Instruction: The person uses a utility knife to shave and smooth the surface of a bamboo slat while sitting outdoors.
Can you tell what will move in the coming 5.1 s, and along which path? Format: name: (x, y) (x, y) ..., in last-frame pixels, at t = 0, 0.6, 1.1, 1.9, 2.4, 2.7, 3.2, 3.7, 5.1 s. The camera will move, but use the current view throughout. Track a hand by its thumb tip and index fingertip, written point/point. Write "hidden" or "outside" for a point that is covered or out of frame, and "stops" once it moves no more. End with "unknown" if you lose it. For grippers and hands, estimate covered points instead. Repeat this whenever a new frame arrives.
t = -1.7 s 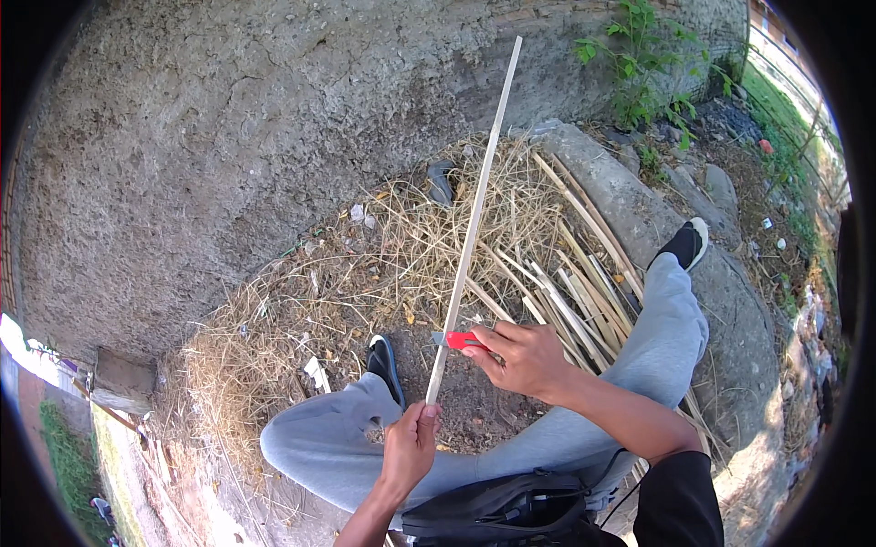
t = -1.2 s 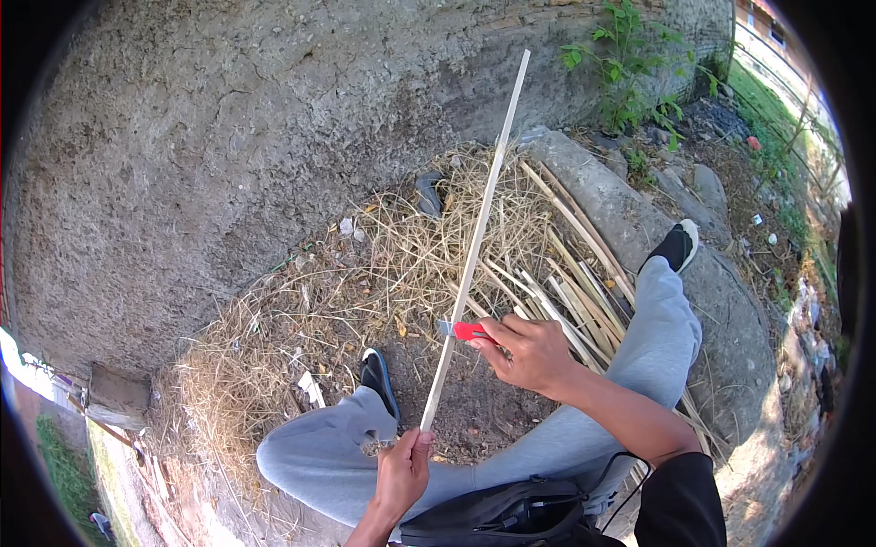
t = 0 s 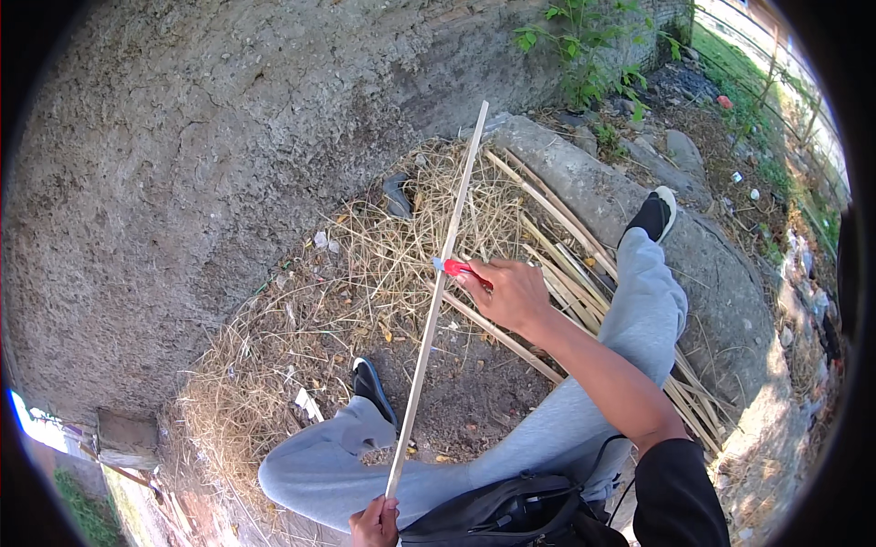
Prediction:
long bamboo slat: (433, 315) (444, 339) (431, 351) (428, 369) (426, 355) (435, 346) (445, 342) (441, 353) (411, 320)
red utility knife: (460, 269) (497, 233) (484, 244) (507, 222) (519, 211) (534, 215) (553, 218) (555, 219) (424, 357)
left hand: (390, 501)/(393, 501) (372, 537)/(376, 536) outside outside outside outside (325, 530)/(297, 513) (420, 436)/(392, 412) (408, 377)/(424, 388)
right hand: (461, 281)/(469, 268) (500, 242)/(505, 237) (491, 252)/(494, 242) (510, 229)/(517, 233) (518, 210)/(514, 232) (528, 196)/(497, 217) (513, 219)/(513, 222) (516, 218)/(517, 221) (434, 367)/(431, 347)

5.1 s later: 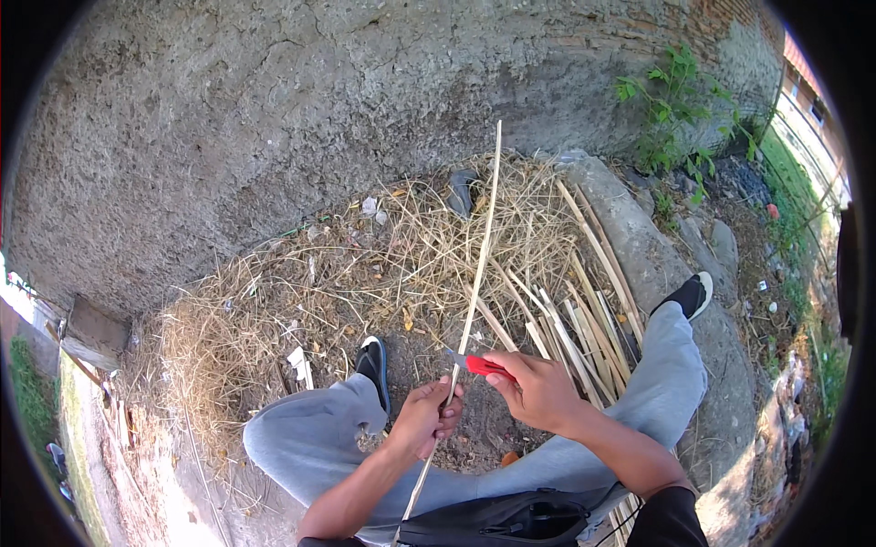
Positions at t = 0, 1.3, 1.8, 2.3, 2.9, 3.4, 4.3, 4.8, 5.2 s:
long bamboo slat: (468, 323) (475, 303) (471, 315) (494, 324) (488, 322) (495, 341) (477, 371) (433, 404) (402, 427)
red utility knife: (480, 365) (473, 375) (470, 374) (514, 319) (513, 310) (569, 269) (554, 290) (510, 306) (563, 269)
left hand: (445, 378)/(459, 395) (444, 386)/(454, 407) (442, 385)/(452, 407) (449, 406)/(456, 429) (440, 409)/(446, 432) (420, 449)/(426, 465) (388, 489)/(389, 508) (364, 530)/(360, 534) outside
right hand: (489, 378)/(490, 357) (482, 390)/(482, 373) (481, 389)/(479, 371) (525, 333)/(525, 322) (521, 324)/(522, 312) (573, 282)/(574, 276) (554, 307)/(558, 297) (518, 318)/(521, 310) (562, 280)/(565, 279)

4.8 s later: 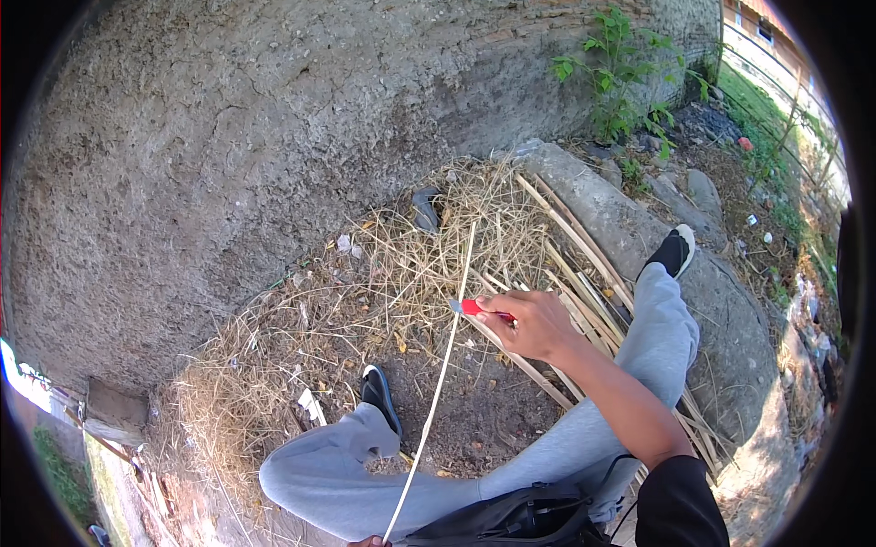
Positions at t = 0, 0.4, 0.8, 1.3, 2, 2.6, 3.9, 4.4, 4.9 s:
long bamboo slat: (431, 414) (409, 442) (382, 403) (397, 375) (320, 409) (301, 428) (356, 348) (395, 330) (411, 345)
red utility knife: (474, 308) (525, 260) (489, 308) (492, 332) (626, 269) (651, 258) (434, 305) stops
left hand: (388, 544)/outside outside (362, 523)/(375, 531) (389, 493)/(394, 489) (342, 482)/(346, 470) (330, 496)/(329, 483) (359, 415)/(362, 409) (398, 383)/(393, 360) (411, 400)/(409, 390)
right hand: (483, 317)/(485, 309) (527, 270)/(530, 269) (482, 320)/(484, 321) (476, 352)/(475, 347) (598, 281)/(588, 272) (619, 266)/(608, 252) (428, 322)/(433, 309) (407, 333)/(410, 324) (416, 331)/(412, 324)

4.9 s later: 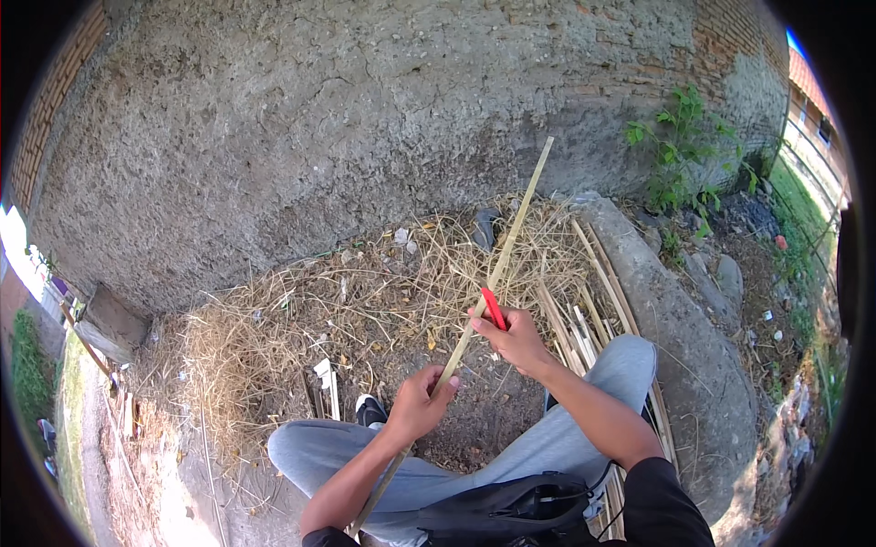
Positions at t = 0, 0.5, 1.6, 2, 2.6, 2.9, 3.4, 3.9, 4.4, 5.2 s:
long bamboo slat: (467, 334) (466, 329) (459, 347) (453, 353) (466, 363) (455, 370) (434, 357) (469, 368) (494, 356) (473, 357)
red utility knife: (494, 308) (477, 342) (475, 342) (473, 342) (507, 309) (495, 315) (535, 294) (525, 308) (514, 318) (511, 320)
left hand: (454, 381)/(451, 374) (452, 384)/(448, 389) (446, 404)/(437, 404) (444, 408)/(434, 411) (439, 429)/(434, 430) (429, 435)/(425, 436) (385, 468)/(383, 469) (412, 469)/(415, 471) (437, 477)/(433, 447) (457, 396)/(465, 413)
right hand: (476, 323)/(470, 317) (482, 351)/(481, 332) (479, 351)/(483, 334) (479, 348)/(484, 331) (510, 314)/(514, 304) (497, 320)/(501, 310) (536, 296)/(539, 294) (523, 315)/(522, 305) (509, 328)/(513, 313) (514, 329)/(517, 317)

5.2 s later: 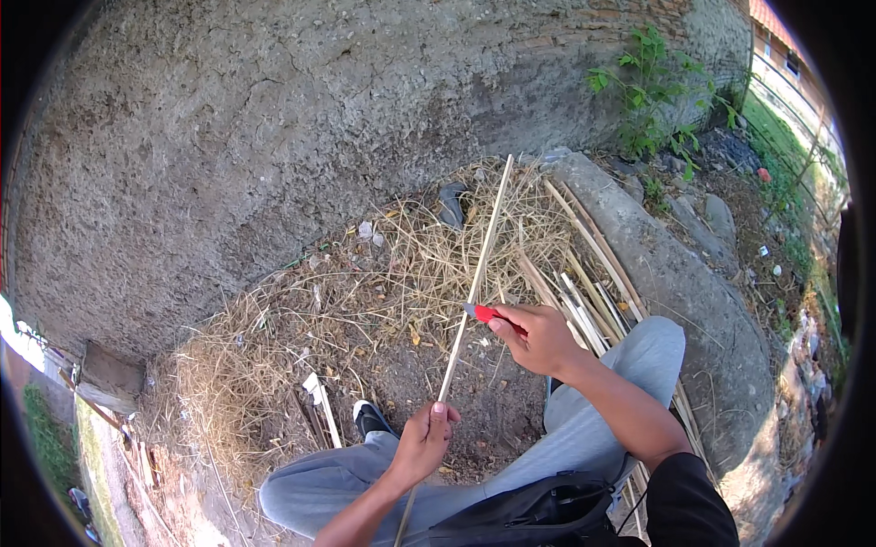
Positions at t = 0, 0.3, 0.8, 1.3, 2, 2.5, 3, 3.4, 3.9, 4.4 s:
long bamboo slat: (453, 360) (447, 367) (440, 377) (463, 373) (453, 377) (450, 376) (448, 378) (448, 380) (448, 378) (468, 375)
red utility knife: (487, 315) (471, 343) (462, 354) (492, 318) (474, 361) (471, 362) (471, 359) (471, 355) (471, 354) (520, 291)
left hand: (441, 406)/(455, 421) (437, 413)/(447, 427) (431, 415)/(441, 439) (441, 428)/(445, 454) (439, 425)/(446, 450) (438, 426)/(443, 449) (436, 428)/(441, 451) (438, 431)/(440, 453) (440, 431)/(438, 454) (445, 442)/(445, 462)
right hand: (492, 325)/(494, 308) (475, 354)/(477, 332) (467, 364)/(471, 343) (496, 328)/(500, 309) (479, 373)/(482, 353) (476, 374)/(478, 351) (475, 369)/(478, 348) (475, 366)/(482, 349) (476, 362)/(480, 345) (519, 302)/(525, 284)

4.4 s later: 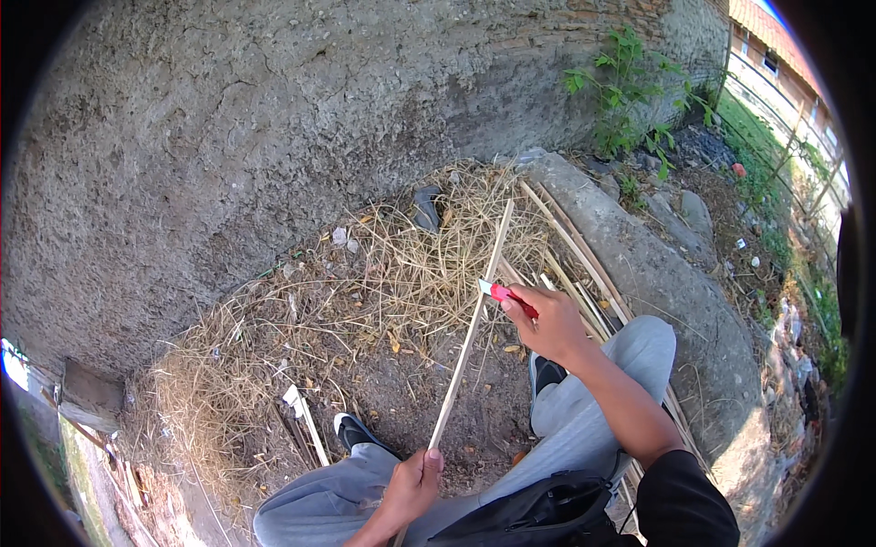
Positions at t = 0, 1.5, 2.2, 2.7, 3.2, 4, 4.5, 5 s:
long bamboo slat: (454, 383) (427, 388) (429, 384) (433, 386) (429, 385) (431, 384) (433, 379) (445, 378)
red utility knife: (505, 295) (458, 350) (456, 355) (460, 351) (457, 354) (452, 372) (452, 372) (461, 370)
left hand: (436, 452)/(437, 472) (424, 437)/(433, 459) (423, 436)/(433, 458) (428, 437)/(435, 461) (422, 435)/(433, 460) (425, 433)/(435, 457) (425, 435)/(437, 458) (435, 437)/(442, 460)
right hand: (505, 306)/(509, 287) (474, 372)/(451, 356) (472, 373)/(449, 348) (475, 370)/(451, 340) (477, 378)/(455, 343) (467, 385)/(448, 366) (465, 381)/(457, 370) (473, 383)/(466, 369)

